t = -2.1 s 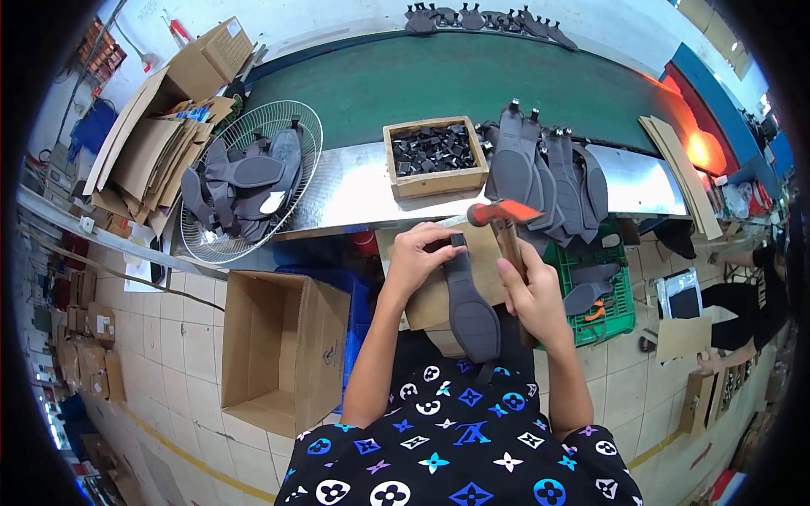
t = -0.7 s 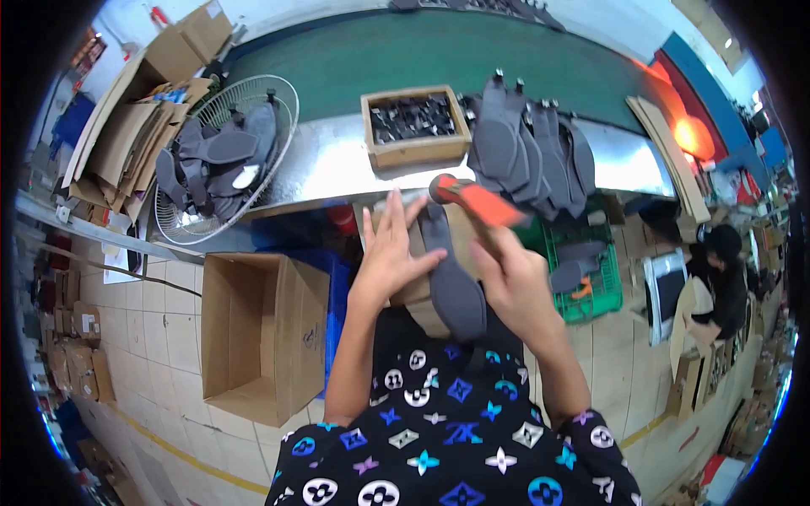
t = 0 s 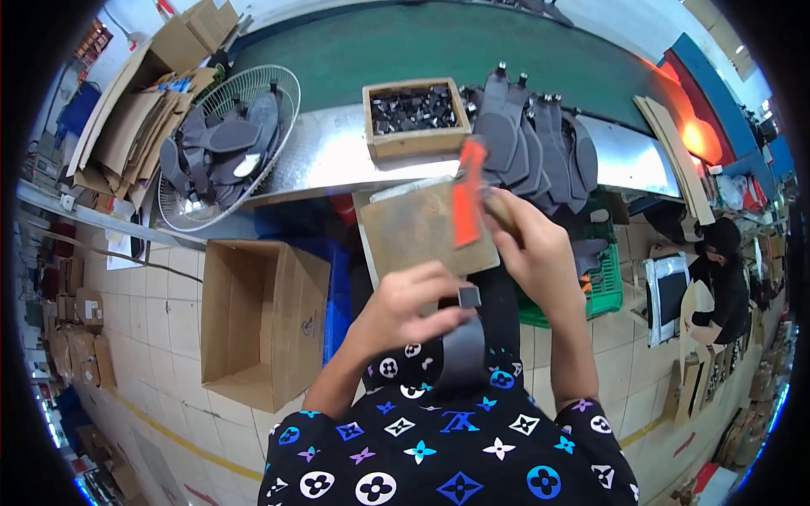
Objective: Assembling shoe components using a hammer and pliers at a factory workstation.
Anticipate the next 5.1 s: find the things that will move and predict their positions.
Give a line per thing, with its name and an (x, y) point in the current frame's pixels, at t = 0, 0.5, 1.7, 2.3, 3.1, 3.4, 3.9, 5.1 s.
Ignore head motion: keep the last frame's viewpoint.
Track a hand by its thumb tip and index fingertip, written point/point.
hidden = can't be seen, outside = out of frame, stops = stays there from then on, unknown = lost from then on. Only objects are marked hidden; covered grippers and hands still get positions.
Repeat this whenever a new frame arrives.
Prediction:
red-headed hammer with wooden handle: (489, 205) (447, 264) (447, 264) (447, 264) (447, 264) (447, 264) (447, 264) (492, 268)
dark gray heeled shoe sole: (463, 348) (472, 416) (489, 457) (487, 431) (491, 345) (311, 222) (222, 146) (222, 146)
dark gray heeled shoe sole: (495, 129) (495, 129) (495, 129) (495, 129) (495, 129) (495, 129) (489, 115) (411, 269)
small black heel tip: (468, 297) (489, 348) (512, 384) (489, 340) (526, 264) hidden hidden hidden
left hand: (458, 313)/(467, 291) (490, 377)/(494, 385) (498, 422)/(497, 420) (494, 376)/(502, 364) (464, 322)/(502, 313) (286, 208)/(292, 191) (287, 211)/(283, 190) (409, 296)/(414, 182)
right hand: (495, 227)/(501, 195) (501, 374)/(479, 342) (528, 414)/(505, 365) (518, 347)/(469, 339) (554, 258)/(515, 265) (578, 222)/(556, 218) (475, 143)/(506, 129) (508, 286)/(512, 254)

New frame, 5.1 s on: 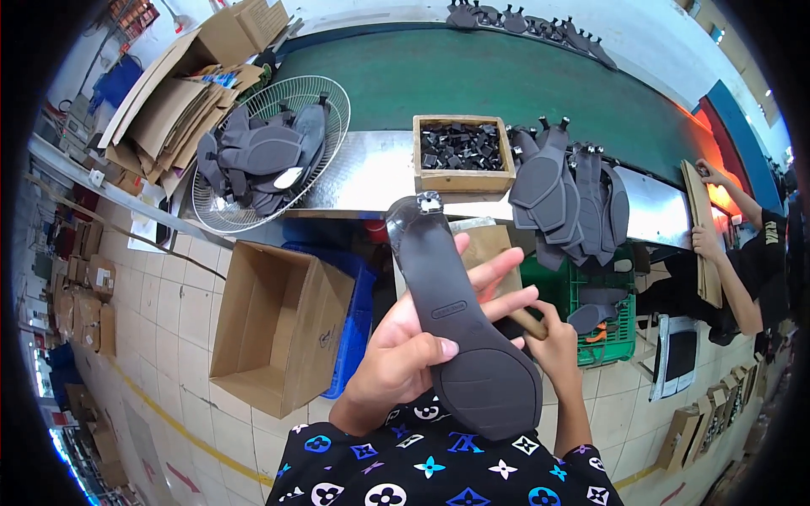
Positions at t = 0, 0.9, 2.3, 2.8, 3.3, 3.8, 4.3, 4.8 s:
red-headed hammer with wooden handle: (516, 314) (561, 352) (594, 318) (563, 338) (534, 271) (496, 247) (482, 253) (520, 251)
dark gray heeled shoe sole: (456, 323) (469, 299) (542, 337) (542, 337) (470, 307) (472, 315) stops
small black heel tip: hidden hidden (562, 303) (523, 348) (498, 278) (464, 248) stops
left hand: (454, 351)/(467, 236) (466, 270)/(433, 233) (551, 306)/(550, 298) (533, 353)/(519, 333) (474, 248)/(447, 215) (464, 260)/(462, 243) stops
right hand: (528, 332)/(537, 302) (538, 342)/(529, 337) (554, 325)/(554, 285) (511, 362)/(516, 336) (502, 286)/(507, 270) (476, 254)/(478, 239) (476, 266)/(476, 244) (498, 265)/(496, 236)

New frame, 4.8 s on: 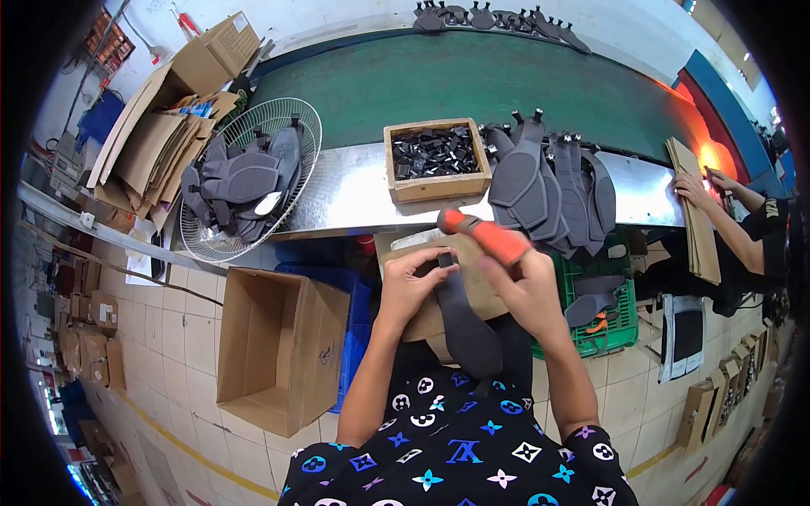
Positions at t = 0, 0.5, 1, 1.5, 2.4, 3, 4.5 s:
red-headed hammer with wooden handle: (500, 253) (485, 281) (609, 334) (534, 302) (476, 306) stops
dark gray heeled shoe sole: (462, 320) (464, 326) (462, 319) (464, 321) (476, 453) (445, 421) (455, 402)
orange-handled pliers: (597, 321) (597, 321) (597, 321) (597, 321) (597, 321) (596, 322) (648, 315)
small black heel tip: (445, 258) (446, 262) (445, 257) (445, 257) (502, 399) (446, 364) (458, 342)
left hand: (446, 271)/(447, 250) (448, 272)/(449, 253) (453, 287)/(396, 224) (454, 290)/(420, 227) (484, 427)/(499, 431) (456, 384)/(469, 393) (468, 358)/(479, 365)
right hand: (479, 270)/(473, 241) (478, 302)/(481, 256) (541, 356)/(561, 302) (476, 298)/(481, 285) (527, 426)/(485, 385) (596, 304)/(598, 319) (632, 316)/(639, 309)

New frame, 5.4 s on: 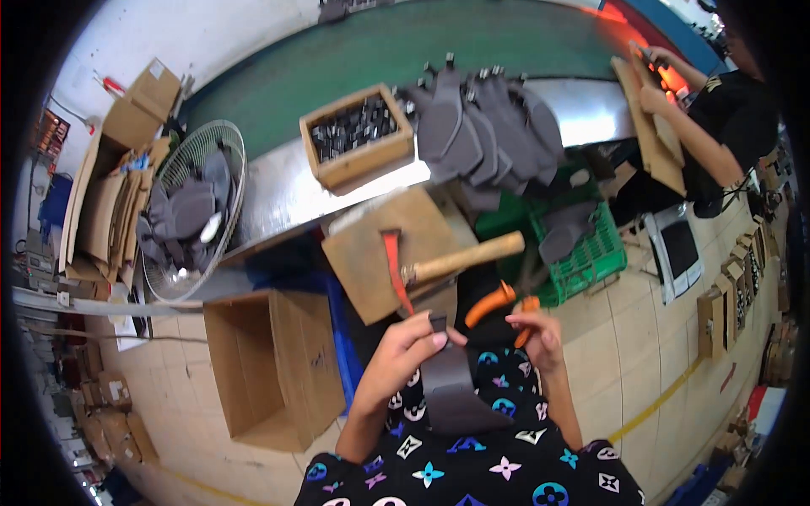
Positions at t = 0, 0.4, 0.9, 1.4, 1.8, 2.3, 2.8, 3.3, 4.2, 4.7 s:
dark gray heeled shoe sole: (451, 386) (427, 392) (456, 377) (464, 370) (475, 380) (481, 384) (466, 372) (472, 374) stops
orange-handled pliers: (516, 299) (478, 298) (474, 284) (487, 285) (494, 280) (462, 278) (505, 291) (521, 290) stops
small black heel tip: (438, 321) (409, 329) (445, 308) (451, 303) (469, 316) (476, 318) (457, 301) (467, 301) stops
left hand: (443, 338)/(458, 341) (409, 352)/(426, 345) (444, 335)/(454, 332) (458, 325)/(469, 326) (482, 342)/(497, 346) (478, 337)/(491, 339) (453, 320)/(476, 324) (461, 323)/(484, 324) stops
right hand: (534, 336)/(513, 327) (494, 324)/(492, 330) (481, 298)/(481, 306) (482, 304)/(482, 307) (486, 305)/(493, 289) (472, 286)/(444, 305) (531, 317)/(519, 307) (548, 312)/(537, 288) (554, 315)/(543, 295) (559, 317)/(535, 289)

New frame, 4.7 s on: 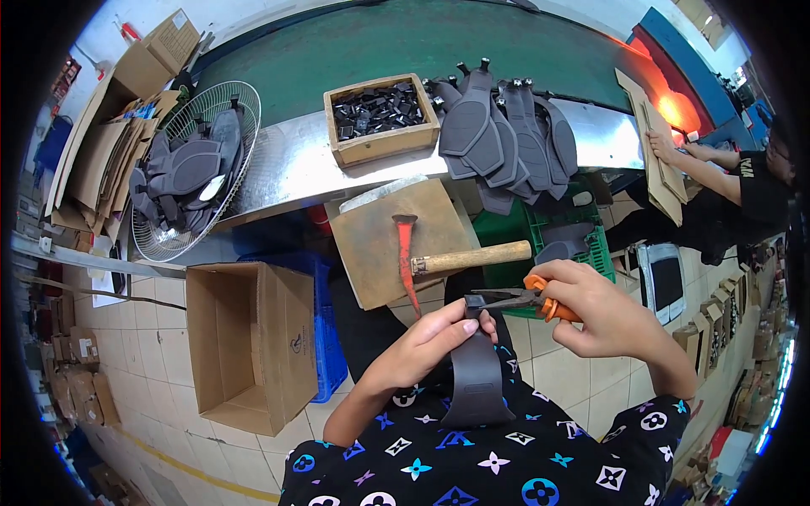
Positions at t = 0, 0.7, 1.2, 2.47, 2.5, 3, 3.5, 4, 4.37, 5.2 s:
dark gray heeled shoe sole: (476, 373) (479, 373) (476, 379) (482, 418) (483, 418) (484, 423) (468, 404) (484, 406) (482, 408) (480, 419)
orange-handled pliers: (537, 297) (536, 296) (541, 305) (564, 331) (566, 330) (555, 345) (543, 318) (561, 328) (549, 330) (553, 343)
small black heel tip: (475, 301) (476, 302) (474, 307) (479, 339) (480, 339) (482, 348) (455, 330) (473, 332) (473, 336) (478, 348)
left hand: (473, 321)/(490, 328) (477, 323)/(493, 327) (476, 334)/(491, 333) (484, 367)/(496, 374) (484, 369)/(500, 376) (486, 377)/(501, 385) (464, 355)/(470, 366) (479, 360)/(493, 365) (481, 364)/(485, 372) (481, 374)/(495, 382)
right hand: (562, 325)/(542, 295) (557, 323)/(541, 295) (552, 333)/(559, 295) (561, 365)/(560, 322) (564, 366)/(561, 322) (560, 368)/(546, 338) (567, 324)/(569, 363) (563, 362)/(540, 349) (580, 355)/(554, 345) (575, 363)/(559, 345)

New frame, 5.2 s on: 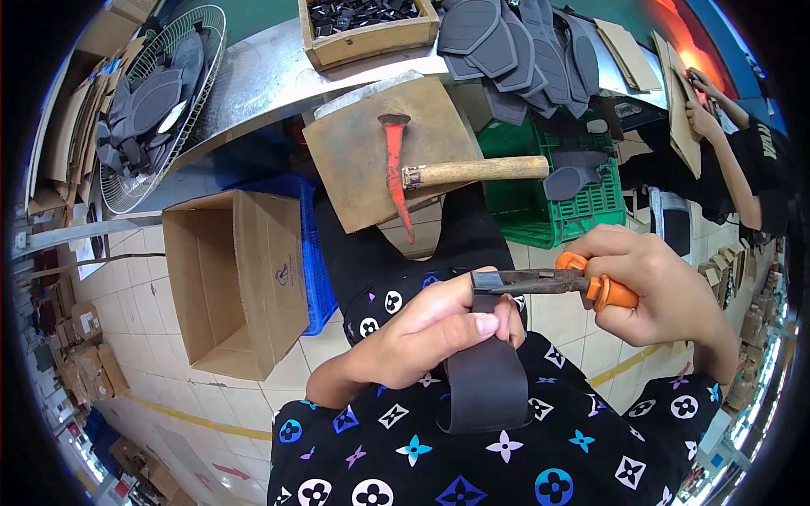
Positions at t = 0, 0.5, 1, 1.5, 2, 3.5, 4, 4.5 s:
red-headed hammer with wooden handle: (439, 173) (439, 173) (439, 173) (439, 173) (439, 169) (619, 178) (570, 145) (533, 174)
dark gray heeled shoe sole: (487, 377) (435, 325) (100, 123) (117, 100) stops
dark gray heeled shoe sole: (471, 19) (471, 19) (471, 19) (471, 19) outside (392, 171) stops
orange-handled pliers: (576, 281) (574, 238) (572, 211) (578, 206) stops
small black heel tip: (486, 281) (400, 235) hidden hidden hidden hidden hidden hidden
small black heel tip: hidden hidden hidden hidden hidden hidden (357, 190) (383, 242)
left hand: (492, 319)/(507, 328) (414, 248)/(434, 271) (84, 157)/(72, 187) (477, 31)/(472, 29) outside (331, 1)/(330, 1) (347, 194)/(357, 199) (367, 245)/(371, 255)
right hand: (603, 311)/(584, 285) (603, 272)/(588, 256) (566, 214)/(572, 206) (567, 206)/(585, 203) (516, 181)/(525, 155) (578, 169)/(572, 168) (512, 159)/(500, 146) (483, 198)/(468, 201)

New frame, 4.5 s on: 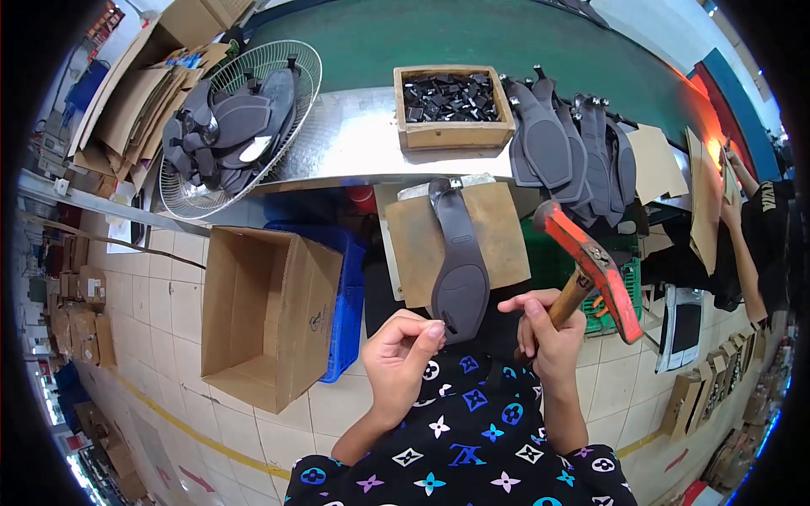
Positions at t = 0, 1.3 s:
red-headed hammer with wooden handle: (576, 288) (521, 196)
left hand: (434, 326)/(434, 334) (275, 136)/(237, 136)
right hand: (531, 300)/(518, 301) (501, 227)/(484, 229)

